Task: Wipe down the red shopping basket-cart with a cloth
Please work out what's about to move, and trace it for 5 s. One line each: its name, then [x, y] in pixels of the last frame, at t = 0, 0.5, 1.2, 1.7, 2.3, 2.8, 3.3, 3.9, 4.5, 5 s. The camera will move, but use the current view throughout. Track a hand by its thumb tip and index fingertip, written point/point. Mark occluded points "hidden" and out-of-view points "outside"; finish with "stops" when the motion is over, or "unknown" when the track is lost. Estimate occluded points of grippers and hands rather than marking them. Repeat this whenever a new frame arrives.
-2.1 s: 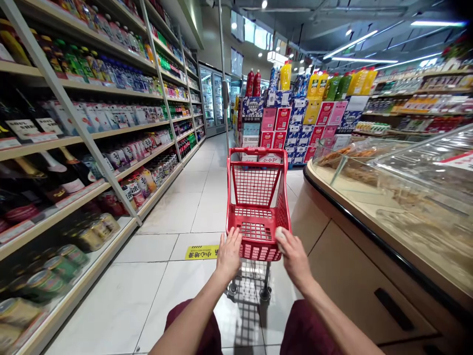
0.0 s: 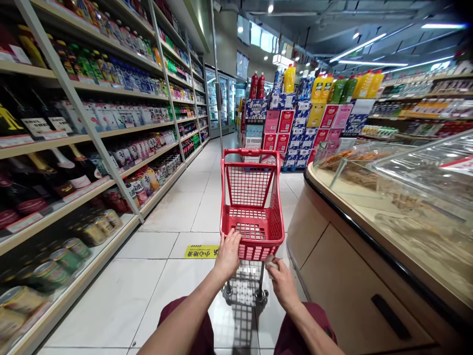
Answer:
small white cloth: [271, 262] [279, 237] [250, 229] [250, 231] [273, 232] [254, 233] [245, 234] [286, 238] [251, 236] [254, 234]
left hand: [234, 253]/[243, 236] [236, 255]/[246, 236] [224, 251]/[233, 231] [222, 253]/[234, 233] [224, 256]/[236, 234] [225, 257]/[236, 234] [224, 257]/[237, 234] [226, 257]/[239, 235] [229, 259]/[242, 237] [230, 259]/[240, 237]
right hand: [277, 266]/[267, 261] [278, 254]/[273, 240] [260, 242]/[250, 230] [258, 244]/[249, 232] [272, 245]/[265, 229] [261, 245]/[255, 229] [259, 247]/[251, 233] [281, 248]/[274, 231] [267, 250]/[258, 234] [266, 247]/[258, 232]

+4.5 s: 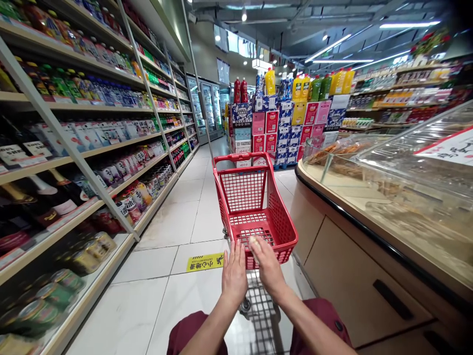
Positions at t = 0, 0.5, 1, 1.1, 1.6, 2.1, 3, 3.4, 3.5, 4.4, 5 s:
red shopping basket-cart: [253, 214] [254, 214] [257, 213] [258, 213] [258, 213] [256, 212] [258, 213] [260, 213] [261, 213] [256, 213] [242, 218]
small white cloth: [253, 242] [256, 240] [281, 241] [283, 236] [267, 238] [253, 241] [282, 238] [282, 240] [291, 238] [306, 236] [315, 236]
left hand: [234, 269]/[244, 245] [235, 269]/[242, 244] [232, 267]/[242, 244] [233, 263]/[242, 241] [238, 261]/[250, 241] [236, 264]/[247, 242] [239, 265]/[249, 242] [240, 262]/[249, 239] [240, 260]/[248, 237] [273, 248]/[271, 233] [242, 242]/[244, 222]
right hand: [271, 254]/[260, 239] [269, 252]/[260, 237] [278, 250]/[270, 234] [281, 249]/[273, 233] [281, 249]/[271, 235] [269, 254]/[259, 242] [285, 253]/[275, 239] [282, 254]/[273, 238] [285, 253]/[277, 236] [316, 248]/[304, 235] [313, 247]/[304, 230]

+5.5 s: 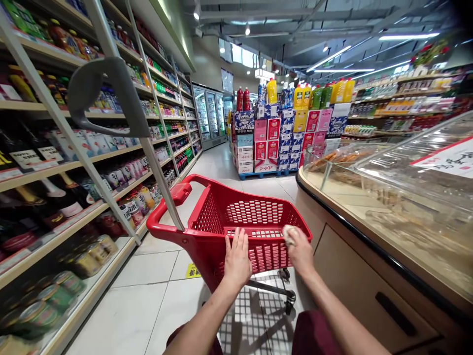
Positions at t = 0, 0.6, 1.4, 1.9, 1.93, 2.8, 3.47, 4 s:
small white cloth: [287, 233] [287, 233] [307, 233] [266, 230] [254, 231] [237, 230] [303, 248] [296, 255]
left hand: [249, 257]/[248, 234] [237, 252]/[236, 231] [226, 251]/[227, 229] [228, 252]/[229, 230] [227, 252]/[229, 230] [208, 249]/[217, 229] [226, 251]/[233, 231] [227, 252]/[234, 232]
right hand: [293, 244]/[286, 231] [294, 249]/[285, 231] [302, 242]/[293, 227] [278, 243]/[266, 228] [271, 244]/[259, 228] [253, 242]/[241, 227] [308, 266]/[298, 250] [296, 263]/[288, 251]

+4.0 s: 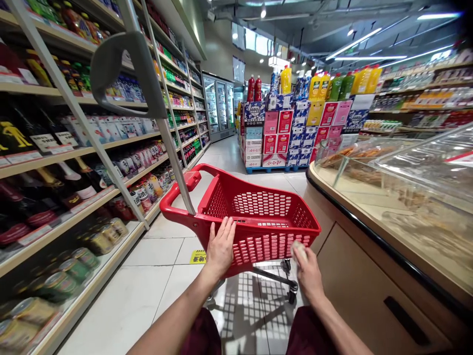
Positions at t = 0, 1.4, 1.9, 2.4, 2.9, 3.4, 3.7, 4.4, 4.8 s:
small white cloth: [297, 249] [240, 252] [208, 223] [234, 236] [256, 244] [275, 229] [281, 229] [311, 226] [310, 229]
left hand: [227, 242]/[235, 223] [206, 236]/[215, 219] [186, 232]/[196, 214] [205, 230]/[216, 215] [223, 233]/[232, 219] [237, 236]/[245, 222] [245, 238]/[252, 224] [246, 239]/[253, 222] [242, 239]/[249, 222]
right hand: [296, 257]/[289, 245] [247, 252]/[233, 243] [213, 242]/[203, 233] [240, 246]/[229, 238] [263, 249]/[251, 240] [284, 250]/[272, 239] [290, 251]/[278, 239] [315, 251]/[306, 238] [314, 252]/[307, 239]

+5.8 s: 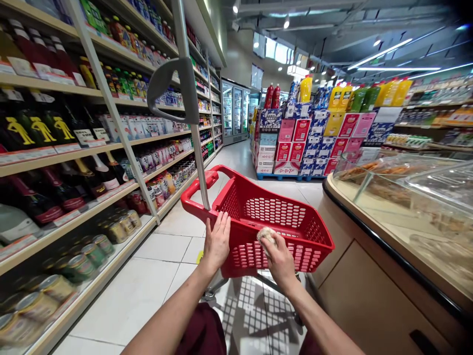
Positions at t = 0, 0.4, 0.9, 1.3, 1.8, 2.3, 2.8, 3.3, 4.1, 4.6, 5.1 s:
small white cloth: [265, 237] [241, 232] [216, 239] [212, 222] [261, 228] [280, 232] [304, 237] [290, 233] [308, 238] [304, 238] [315, 239]
left hand: [224, 239]/[231, 219] [209, 237]/[219, 219] [195, 229]/[204, 209] [194, 227]/[204, 209] [223, 234]/[231, 219] [238, 240]/[244, 223] [247, 243]/[252, 225] [247, 247]/[253, 226] [249, 249]/[254, 228] [251, 250]/[256, 229] [253, 253]/[259, 231]
right hand: [272, 258]/[261, 247] [250, 251]/[239, 243] [217, 241]/[209, 236] [215, 231]/[207, 223] [264, 237]/[256, 224] [287, 244]/[278, 232] [311, 250]/[302, 237] [304, 248]/[294, 234] [312, 251]/[303, 237] [309, 251]/[302, 237] [324, 250]/[318, 239]

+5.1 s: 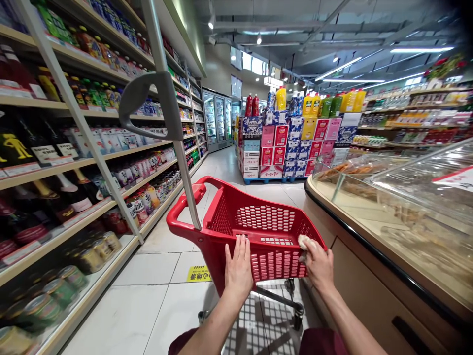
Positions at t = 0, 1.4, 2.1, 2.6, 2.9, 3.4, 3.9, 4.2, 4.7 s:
small white cloth: [303, 242] [278, 238] [313, 240] [279, 239] [294, 237] [273, 237] [216, 230] [247, 232] [288, 233]
left hand: [244, 264]/[249, 240] [246, 264]/[249, 238] [248, 265]/[251, 239] [248, 264]/[251, 239] [239, 262]/[241, 236] [235, 260]/[237, 236] [188, 246]/[190, 223] [196, 250]/[199, 225] [233, 255]/[235, 232]
right hand: [312, 251]/[306, 240] [296, 252]/[283, 238] [313, 251]/[306, 235] [292, 250]/[281, 235] [293, 250]/[285, 233] [279, 249]/[270, 233] [226, 240]/[216, 228] [250, 245]/[240, 230] [285, 245]/[276, 231]

